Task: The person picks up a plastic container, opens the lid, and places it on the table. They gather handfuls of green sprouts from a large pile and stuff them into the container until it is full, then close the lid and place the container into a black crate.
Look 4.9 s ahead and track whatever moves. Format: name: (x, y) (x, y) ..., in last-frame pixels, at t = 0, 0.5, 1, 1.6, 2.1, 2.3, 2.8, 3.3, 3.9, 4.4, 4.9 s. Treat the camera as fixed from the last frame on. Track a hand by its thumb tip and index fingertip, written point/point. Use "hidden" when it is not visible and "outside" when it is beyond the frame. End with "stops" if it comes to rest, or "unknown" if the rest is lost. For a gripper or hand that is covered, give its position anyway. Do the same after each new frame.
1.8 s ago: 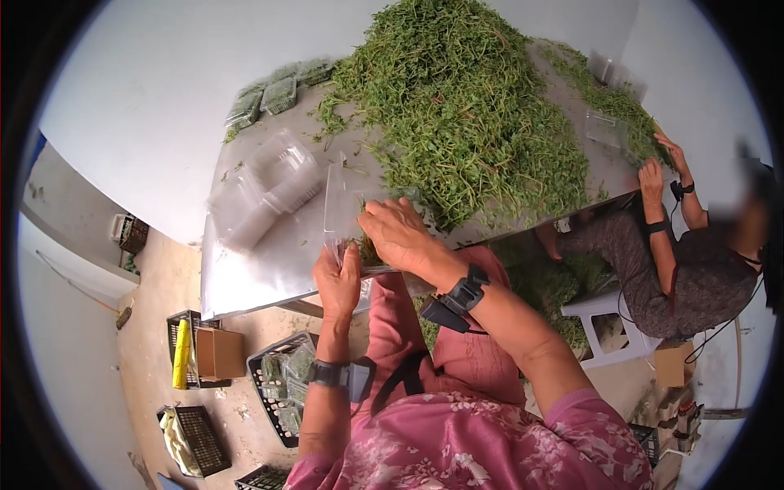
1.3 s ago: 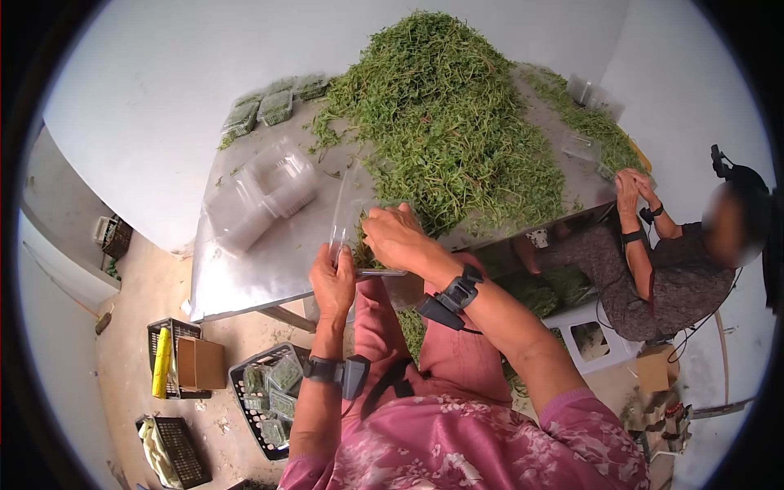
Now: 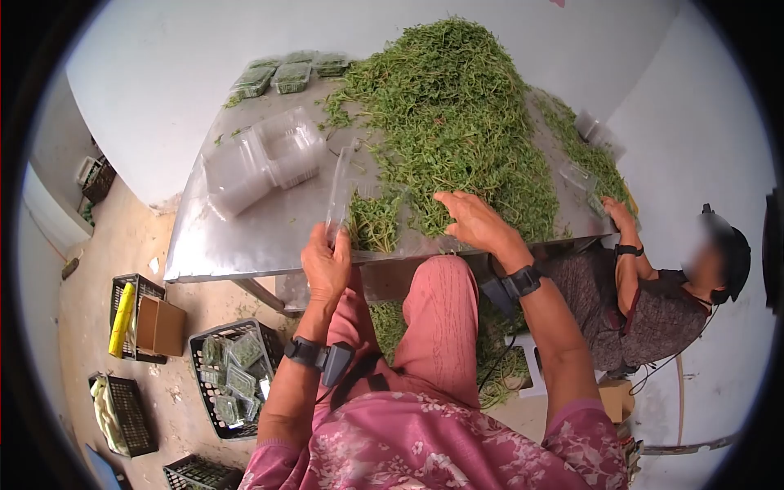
small bunch of green sprouts: hidden (431, 216) (430, 174) (370, 212) hidden hidden hidden hidden hidden hidden hidden
small bunch of green sprouts: hidden hidden hidden hidden hidden hidden (488, 180) (509, 150) (387, 182) (376, 218) (361, 220)
right hand: (453, 226)/(439, 198) (440, 220)/(429, 210) (431, 178)/(425, 165) (379, 219)/(369, 203) (364, 237)/(356, 232) (381, 215)/(374, 206) (485, 187)/(486, 171) (506, 150)/(505, 139) (389, 193)/(390, 178) (389, 219)/(384, 211) (370, 232)/(368, 227)

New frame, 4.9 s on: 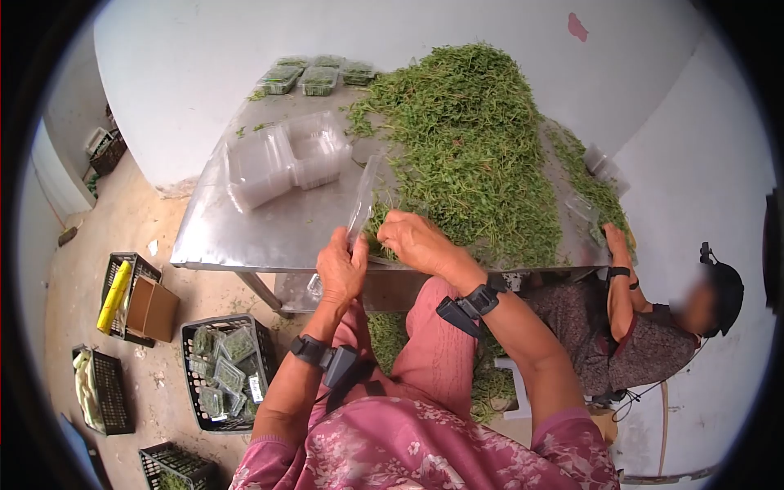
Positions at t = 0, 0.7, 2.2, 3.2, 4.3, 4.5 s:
small bunch of green sprouts: hidden hidden (411, 156) (395, 221) hidden hidden
right hand: (387, 242)/(386, 237) (399, 204)/(404, 201) (399, 167)/(405, 146) (409, 231)/(409, 227) (385, 241)/(375, 241) (390, 237)/(378, 232)

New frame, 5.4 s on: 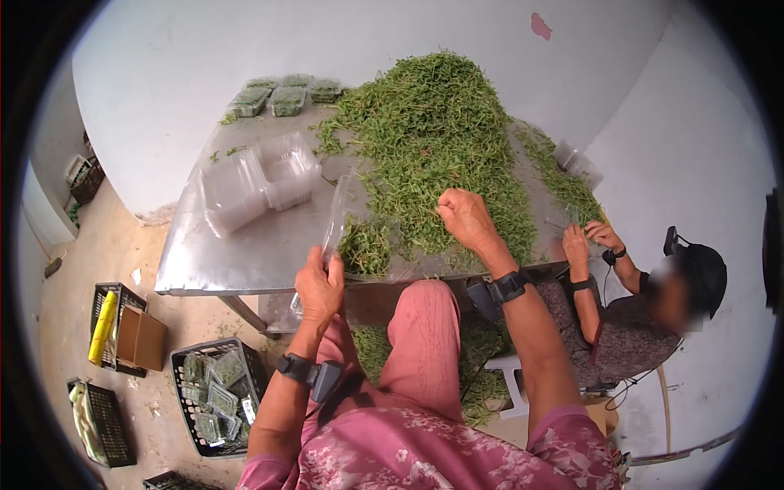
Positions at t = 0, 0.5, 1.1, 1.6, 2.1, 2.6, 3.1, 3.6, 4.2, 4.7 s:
clear plastic clamshell container: (358, 239) (357, 238) (358, 240) (358, 242) (358, 243) (358, 241) (359, 242) (357, 242) (341, 237) (341, 237)
small bunch of green sprouts: hidden hidden hidden (467, 198) (471, 199) (466, 205) (457, 205) (446, 207) (392, 223) (388, 228)
left hand: (335, 254)/(328, 257) (336, 254)/(328, 257) (335, 255)/(327, 259) (335, 257)/(327, 260) (335, 256)/(328, 259) (336, 256)/(327, 260) (336, 256)/(327, 258) (335, 258)/(327, 256) (331, 252)/(319, 250) (295, 270)/(285, 261)
right hand: (439, 210)/(445, 208) (451, 237)/(470, 237) (465, 223)/(472, 224) (467, 203)/(475, 205) (472, 200)/(479, 203) (461, 210)/(467, 204) (452, 208)/(458, 207) (441, 213)/(451, 214) (391, 226)/(396, 220) (391, 231)/(395, 224)

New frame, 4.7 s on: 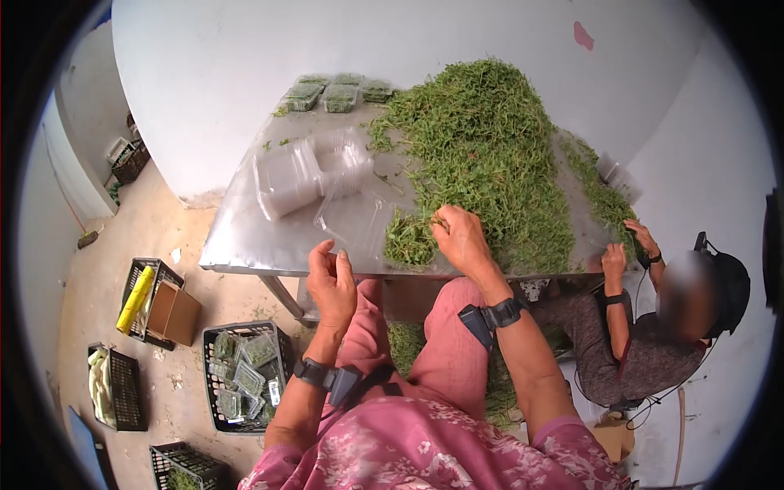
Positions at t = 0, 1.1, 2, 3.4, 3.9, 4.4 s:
left hand: (344, 253)/(334, 244) (397, 223)/(397, 226) (393, 232)/(401, 221) (399, 228)/(400, 227) (406, 218)/(408, 215) (408, 228)/(410, 219)
right hand: (437, 224)/(441, 219) (427, 228)/(430, 224) (447, 218)/(448, 215) (437, 230)/(440, 229) (427, 239)/(429, 237) (440, 230)/(443, 225)

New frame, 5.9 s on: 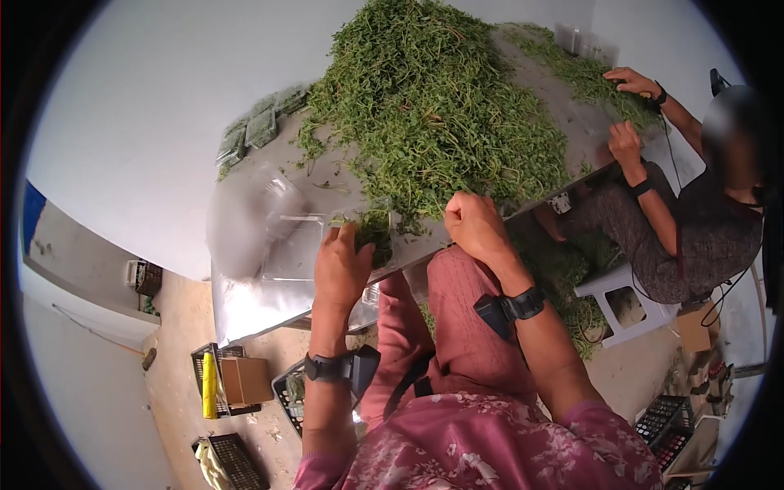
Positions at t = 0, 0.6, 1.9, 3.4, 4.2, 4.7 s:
left hand: (368, 246)/(355, 227) (357, 241)/(351, 229) (365, 247)/(366, 237) (340, 246)/(338, 231) (383, 248)/(382, 230) (382, 247)/(380, 230)
right hand: (450, 211)/(452, 212) (404, 204)/(406, 204) (383, 228)/(386, 225) (380, 229)/(374, 224) (440, 175)/(439, 171) (427, 158)/(420, 126)

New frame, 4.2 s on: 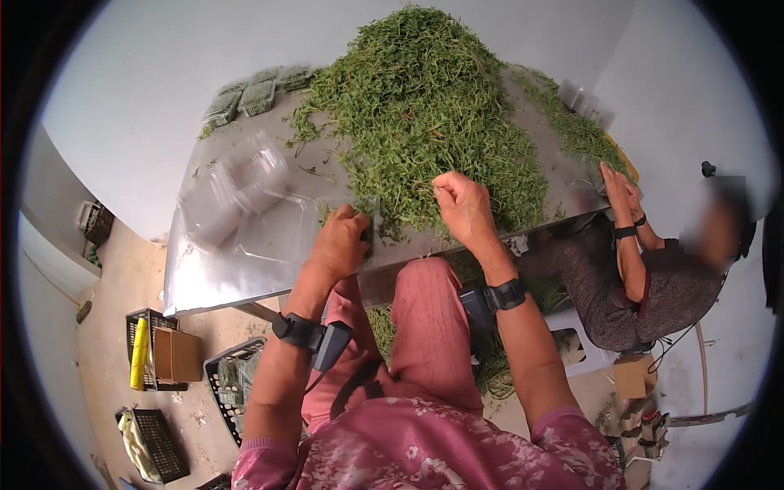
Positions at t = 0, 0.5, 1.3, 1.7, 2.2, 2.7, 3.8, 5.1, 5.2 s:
small bunch of green sprouts: hidden hidden (458, 131) (420, 147) (333, 222) (339, 231) hidden hidden hidden
left hand: (362, 246)/(365, 228) (361, 244)/(363, 228) (361, 244)/(362, 228) (326, 228)/(324, 215) (307, 232)/(308, 227) (330, 236)/(326, 220) (346, 237)/(338, 216) (323, 234)/(313, 206) (314, 232)/(307, 210)
right hand: (438, 189)/(437, 184) (424, 170)/(427, 139) (450, 133)/(457, 119) (409, 146)/(410, 136) (339, 228)/(340, 208) (356, 233)/(350, 228) (388, 224)/(387, 216) (375, 183)/(381, 182) (367, 206)/(369, 204)

